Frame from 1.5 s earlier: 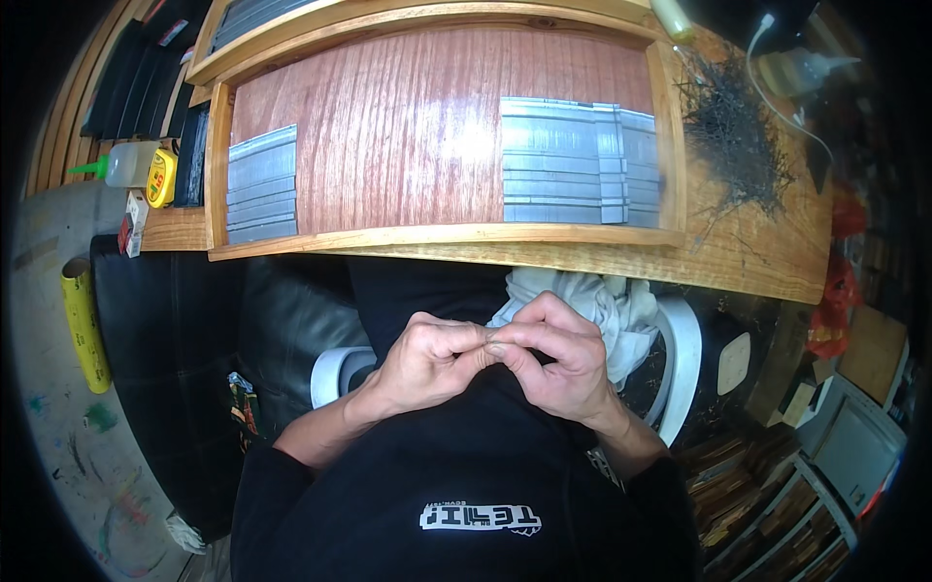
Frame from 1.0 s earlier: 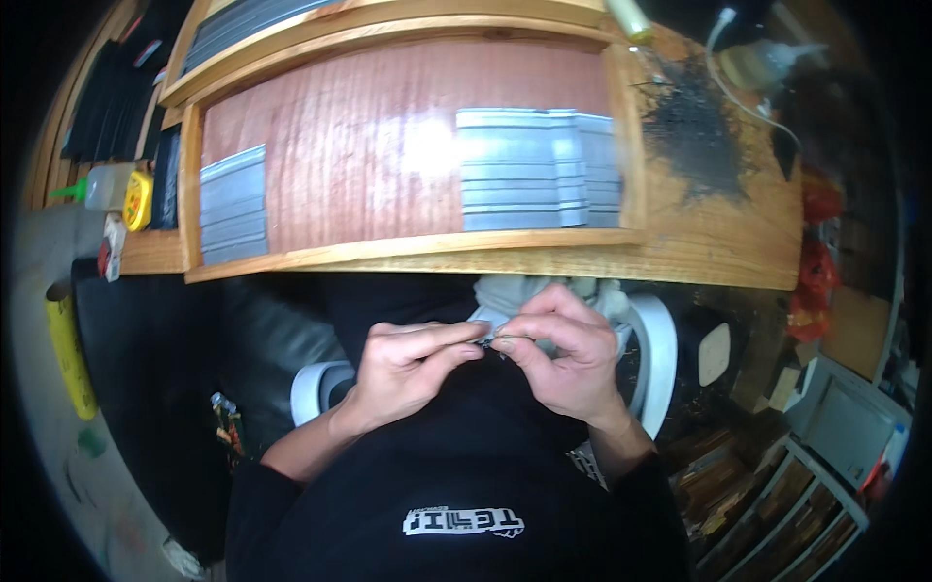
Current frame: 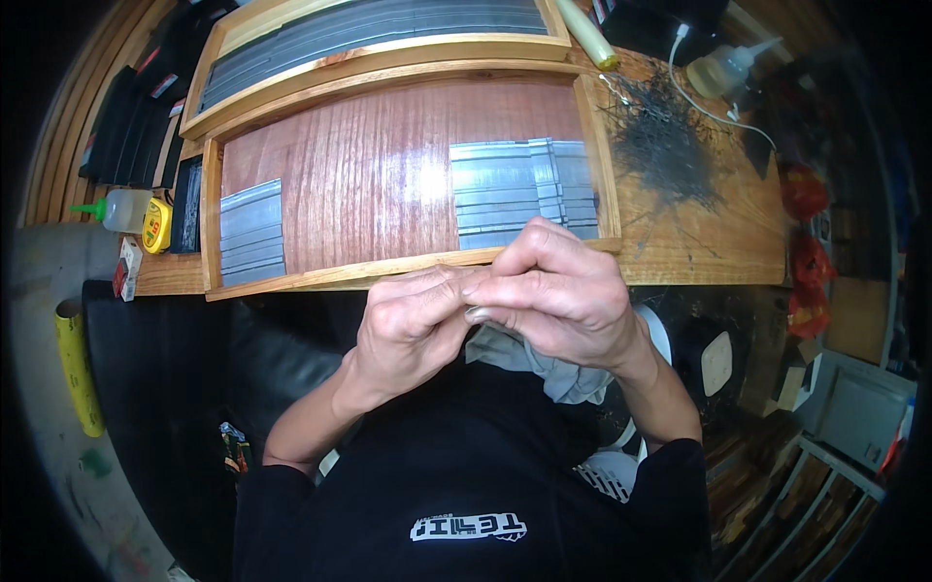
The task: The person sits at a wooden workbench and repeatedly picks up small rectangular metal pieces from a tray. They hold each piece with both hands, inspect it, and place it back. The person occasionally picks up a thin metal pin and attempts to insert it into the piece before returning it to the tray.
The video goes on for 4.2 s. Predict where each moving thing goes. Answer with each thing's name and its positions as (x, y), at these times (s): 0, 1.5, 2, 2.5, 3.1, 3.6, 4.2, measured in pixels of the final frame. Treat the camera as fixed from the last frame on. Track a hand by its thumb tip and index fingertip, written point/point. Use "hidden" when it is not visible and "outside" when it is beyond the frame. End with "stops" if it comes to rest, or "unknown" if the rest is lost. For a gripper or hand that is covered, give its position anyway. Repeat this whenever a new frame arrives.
strip of stacked silver metal pins: (469, 311) (473, 351) (480, 333) (476, 338) (467, 340) (455, 343) (456, 365)
left hand: (491, 306)/(507, 276) (487, 347)/(490, 341) (488, 328)/(496, 323) (488, 332)/(494, 324) (478, 331)/(487, 330) (461, 351)/(468, 336) (469, 367)/(473, 348)
right hand: (481, 315)/(471, 294) (493, 430)/(489, 397) (470, 395)/(463, 377) (480, 416)/(482, 405) (475, 314)/(465, 320) (463, 340)/(459, 328) (463, 366)/(459, 353)

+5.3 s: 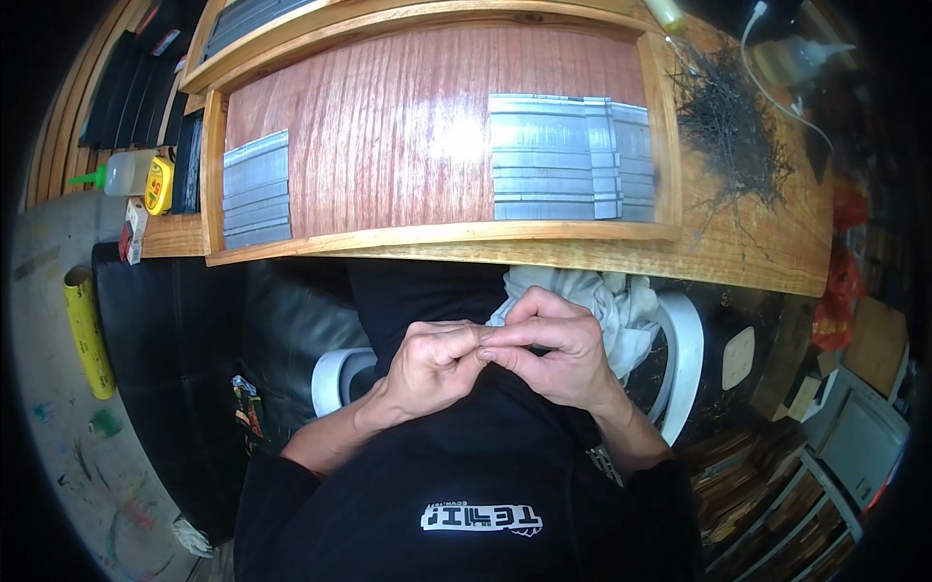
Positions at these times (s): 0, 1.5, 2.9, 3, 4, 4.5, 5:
strip of stacked silver metal pins: (479, 348) (485, 342) (519, 293) (522, 291) (469, 330) (460, 342) (476, 336)
left hand: (492, 350)/(505, 337) (500, 349)/(508, 331) (529, 279)/(557, 262) (535, 280)/(560, 261) (486, 336)/(491, 326) (483, 343)/(488, 331) (489, 345)/(494, 331)
right hand: (487, 352)/(485, 337) (493, 347)/(493, 332) (530, 302)/(527, 280) (532, 303)/(529, 280) (477, 328)/(473, 315) (468, 345)/(467, 330) (475, 346)/(472, 327)

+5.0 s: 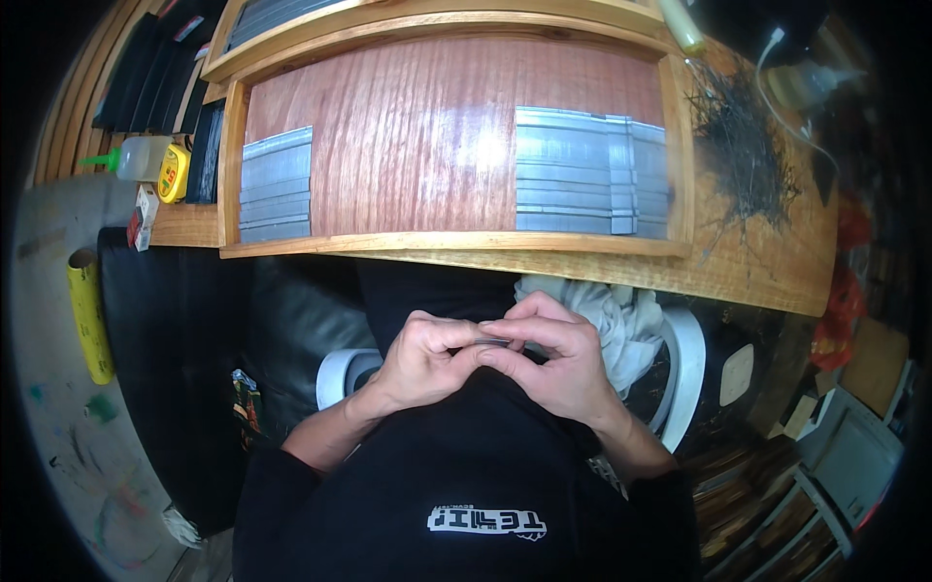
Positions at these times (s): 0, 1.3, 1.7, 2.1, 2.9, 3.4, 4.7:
strip of stacked silver metal pins: (488, 342) (485, 345) (490, 344) (493, 340) (521, 329) (518, 303) (486, 337)
left hand: (500, 351)/(506, 338) (496, 357)/(506, 338) (504, 356)/(508, 339) (507, 351)/(512, 337) (526, 306)/(561, 281) (525, 287)/(555, 266) (500, 342)/(502, 329)
right hand: (487, 352)/(485, 333) (488, 354)/(493, 339) (493, 350)/(499, 336) (499, 344)/(502, 331) (535, 325)/(538, 315) (520, 306)/(518, 286) (492, 344)/(486, 326)

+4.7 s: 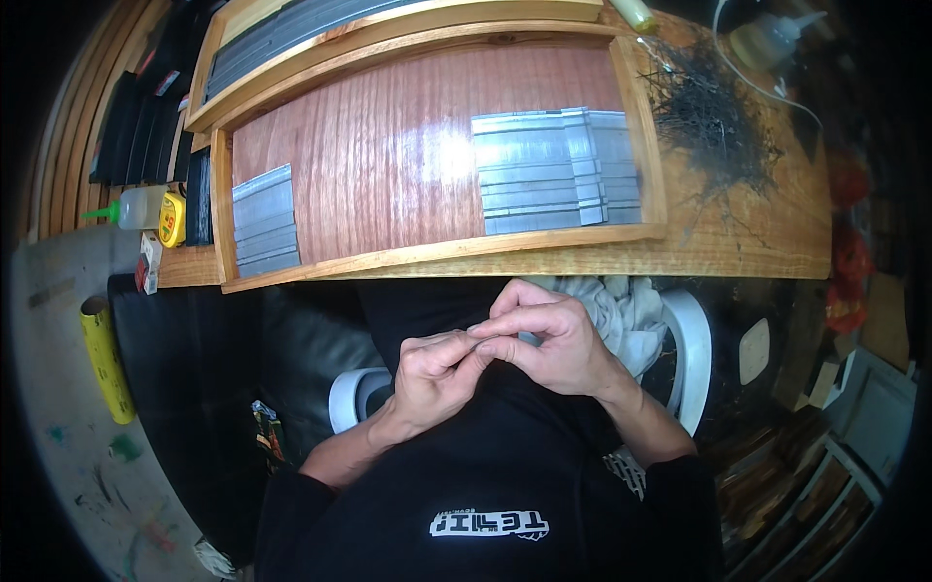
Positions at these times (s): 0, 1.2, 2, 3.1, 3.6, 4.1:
right hand: (482, 349)/(474, 332) (485, 362)/(472, 343) (493, 356)/(493, 343) (497, 352)/(498, 342) (571, 324)/(575, 316) (519, 352)/(516, 338)

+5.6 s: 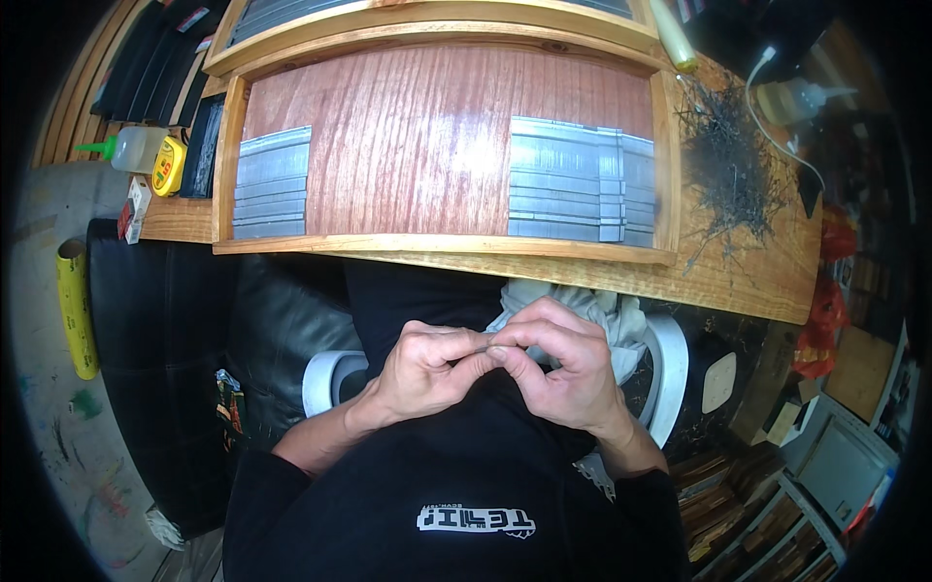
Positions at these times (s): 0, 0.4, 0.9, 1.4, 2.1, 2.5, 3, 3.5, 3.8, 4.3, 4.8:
strip of stacked silver metal pins: (486, 348) (477, 335) (520, 332) (505, 361) (468, 339) (465, 344) (469, 342) (473, 343) (477, 341) (477, 339) (500, 335)
left hand: (500, 360)/(505, 341) (489, 340)/(498, 319) (519, 318)/(551, 291) (517, 359)/(525, 354) (484, 343)/(492, 332) (484, 345)/(494, 335) (486, 348)/(494, 339) (490, 350)/(501, 336) (492, 349)/(502, 333) (493, 346)/(500, 334) (501, 341)/(512, 320)
right hand: (496, 353)/(501, 341) (650, 308)/(651, 302) (543, 336)/(544, 325) (509, 333)/(506, 321) (476, 344)/(474, 328) (475, 349)/(473, 334) (479, 350)/(476, 333) (483, 349)/(484, 335) (486, 347)/(487, 333) (487, 344)/(488, 332) (519, 336)/(525, 324)

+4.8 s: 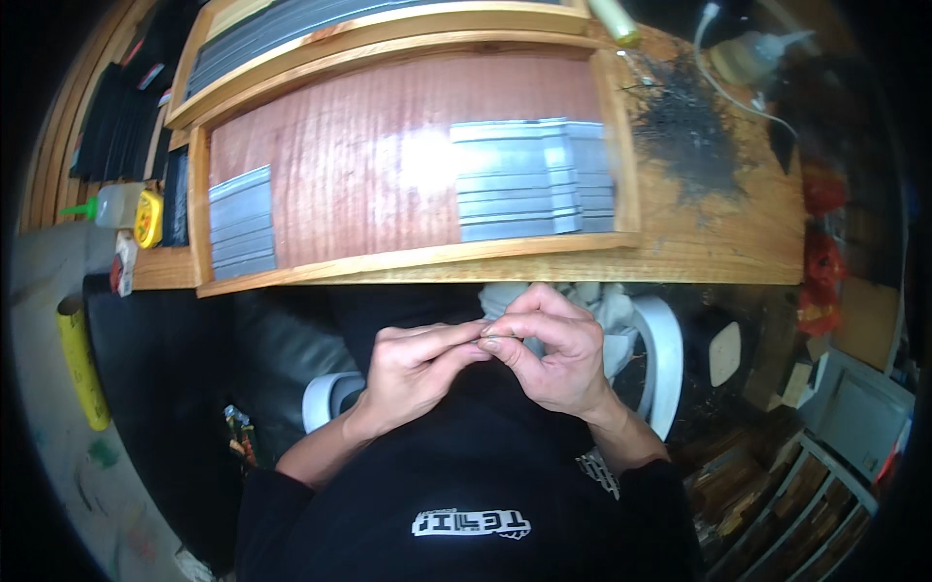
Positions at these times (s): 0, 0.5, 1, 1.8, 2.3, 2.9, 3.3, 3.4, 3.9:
strip of stacked silver metal pins: (475, 340) (471, 333) (468, 318) (465, 301) (459, 331) (455, 335) stops
thin dark metal pin: (492, 338) (625, 303) hidden hidden hidden hidden hidden hidden hidden
left hand: (478, 346)/(486, 324) (479, 339)/(490, 307) (480, 305)/(503, 279) (484, 313)/(496, 294) (473, 321)/(482, 318) (468, 334)/(478, 327) (467, 323)/(479, 320) (467, 324)/(480, 320) (460, 321)/(473, 317)
right hand: (492, 339)/(496, 327) (642, 289)/(648, 278) (478, 323)/(473, 305) (473, 320)/(470, 297) (460, 298)/(449, 311) (456, 307)/(445, 313) (460, 292)/(448, 309) (464, 292)/(452, 312) (459, 304)/(443, 300)

